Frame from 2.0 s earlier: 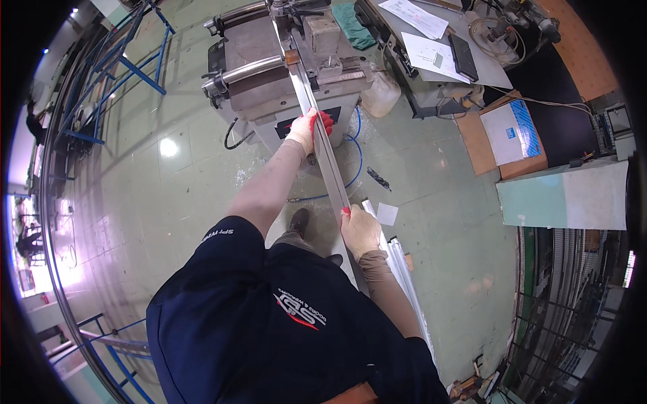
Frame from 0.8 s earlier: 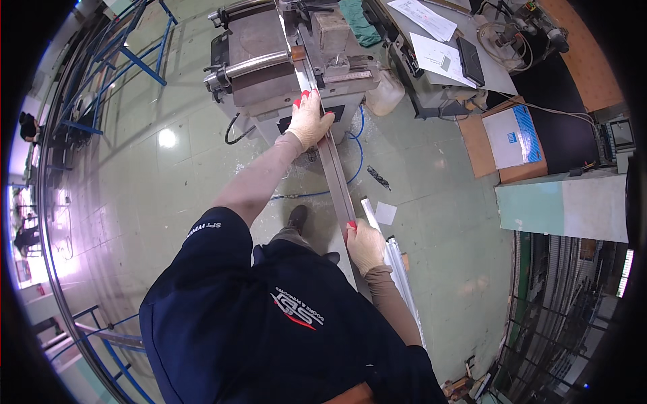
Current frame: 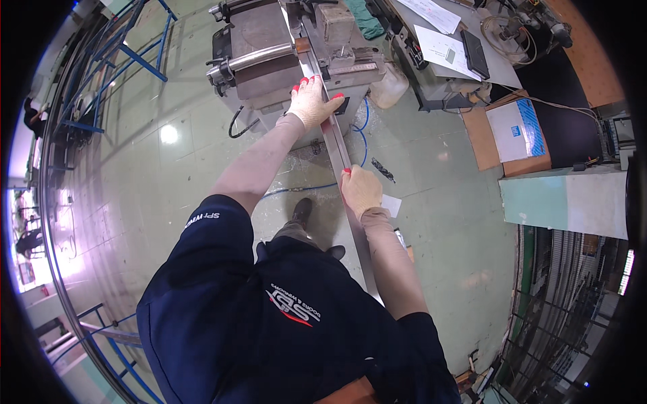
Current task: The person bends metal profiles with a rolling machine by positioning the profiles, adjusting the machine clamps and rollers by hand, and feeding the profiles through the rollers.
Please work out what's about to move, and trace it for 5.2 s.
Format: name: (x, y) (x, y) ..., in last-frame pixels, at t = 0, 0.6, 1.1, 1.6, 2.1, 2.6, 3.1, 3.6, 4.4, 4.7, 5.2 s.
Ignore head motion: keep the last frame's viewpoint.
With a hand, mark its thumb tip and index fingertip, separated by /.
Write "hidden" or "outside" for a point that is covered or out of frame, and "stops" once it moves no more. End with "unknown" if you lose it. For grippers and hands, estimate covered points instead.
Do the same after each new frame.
long silver metal profile: (337, 151) (344, 174) (341, 166) (339, 154) (339, 150) (340, 153) (341, 160) (337, 147) (342, 165) (345, 174) (342, 165)
left hand: (341, 100)/(318, 81) (349, 132)/(329, 114) (341, 109)/(324, 92) (344, 155)/(356, 167) (335, 130)/(347, 142) (335, 129)/(345, 139) (353, 189)/(367, 208) (338, 137)/(352, 158) (338, 156)/(354, 169) (353, 191)/(369, 211) (345, 164)/(360, 185)
right hand: (345, 174)/(353, 178) (363, 237)/(370, 238) (355, 212)/(363, 216) (354, 201)/(361, 206) (347, 177)/(354, 179) (348, 191)/(357, 185) (367, 254)/(373, 254) (355, 202)/(361, 207) (359, 226)/(372, 213) (367, 257)/(372, 261) (360, 232)/(366, 236)

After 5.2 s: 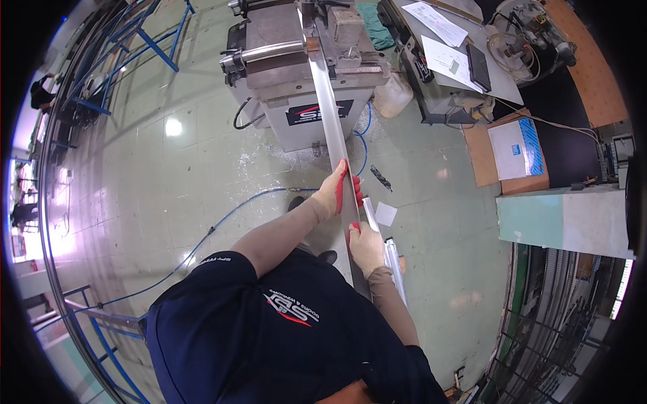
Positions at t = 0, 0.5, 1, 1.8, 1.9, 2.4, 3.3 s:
long silver metal profile: (340, 160) (337, 146) (336, 153) (336, 152) (337, 152) (339, 157) (337, 151)
left hand: (342, 159)/(356, 181) (337, 127)/(350, 148) (338, 160)/(354, 176) (341, 155)/(353, 178) (341, 155)/(354, 178) (337, 141)/(350, 163) (340, 155)/(352, 176)
right hand: (352, 227)/(358, 232) (345, 191)/(350, 196) (352, 235)/(363, 230) (351, 227)/(358, 232) unknown

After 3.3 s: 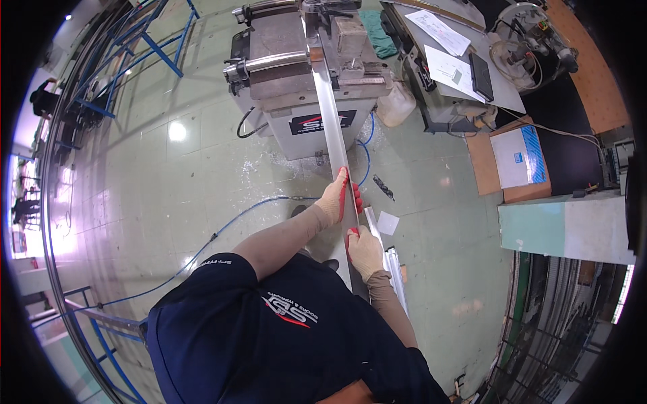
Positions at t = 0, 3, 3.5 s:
long silver metal profile: (340, 164) (343, 213) (343, 213)

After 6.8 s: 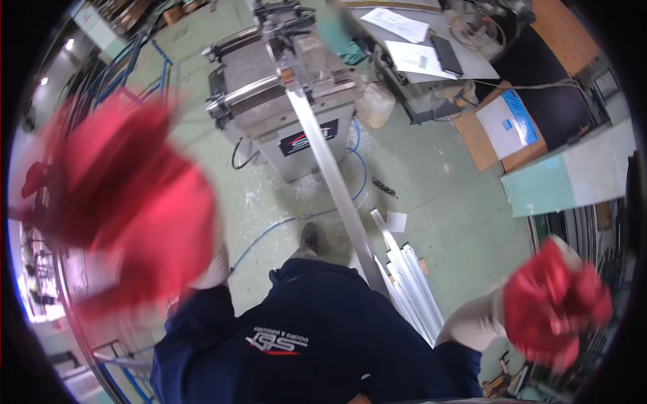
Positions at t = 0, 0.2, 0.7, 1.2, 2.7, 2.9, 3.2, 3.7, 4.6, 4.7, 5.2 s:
long silver metal profile: (332, 177) (329, 177) (329, 172) (322, 167) (405, 362) (403, 355) (402, 360) (346, 251) (357, 251) stops
left hand: (97, 201)/(94, 179) (325, 145)/(297, 133) (338, 161)/(309, 158) (331, 153)/(304, 151) (329, 142)/(326, 128) (318, 142)/(311, 134) (314, 140)/(314, 135) (303, 156)/(300, 142) (307, 139)/(305, 131) stops
right hand: (555, 322)/(581, 286) (386, 248)/(393, 229) (367, 263)/(369, 253) (362, 254)/(365, 249) (367, 284)/(374, 277) (366, 277)/(368, 280) (364, 277)/(367, 280) (355, 275)/(358, 278) (361, 271)/(364, 275) stops

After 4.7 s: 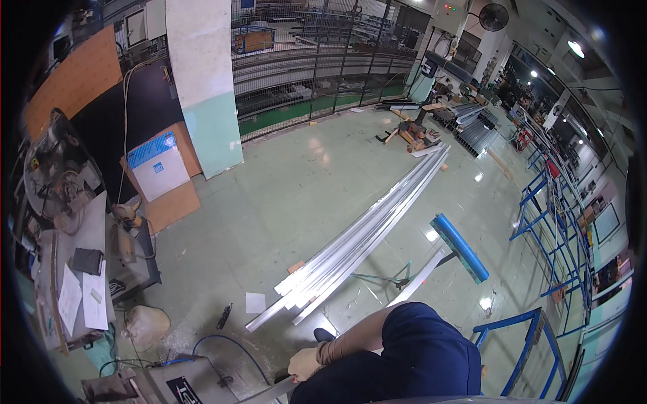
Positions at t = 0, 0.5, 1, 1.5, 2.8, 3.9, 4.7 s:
long silver metal profile: (278, 390) (275, 391) (273, 392) (267, 392) outside (160, 250) (160, 250)
left hand: outside outside outside (177, 400)/(172, 401) outside outside unknown

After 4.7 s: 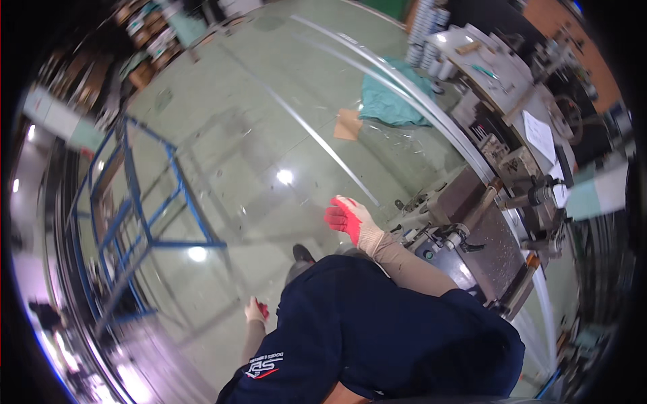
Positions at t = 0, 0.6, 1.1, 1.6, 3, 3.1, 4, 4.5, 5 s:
long silver metal profile: (465, 146) (465, 146) (421, 121) (417, 120) (433, 141) (433, 140) (427, 131) stops
left hand: (254, 296)/(257, 300) (405, 89)/(415, 77) (405, 103)/(403, 102) (402, 104)/(401, 104) (420, 124)/(415, 125) (420, 124)/(414, 125) (410, 112)/(405, 115) (405, 106)/(402, 109) (403, 105)/(399, 107)
right hand: (337, 199)/(331, 202) (435, 135)/(428, 134) (433, 133)/(430, 133) (431, 133)/(429, 130) (442, 146)/(437, 142) (441, 145)/(436, 142) (432, 136)/(427, 133) (427, 132)/(423, 130) (448, 155)/(446, 154)

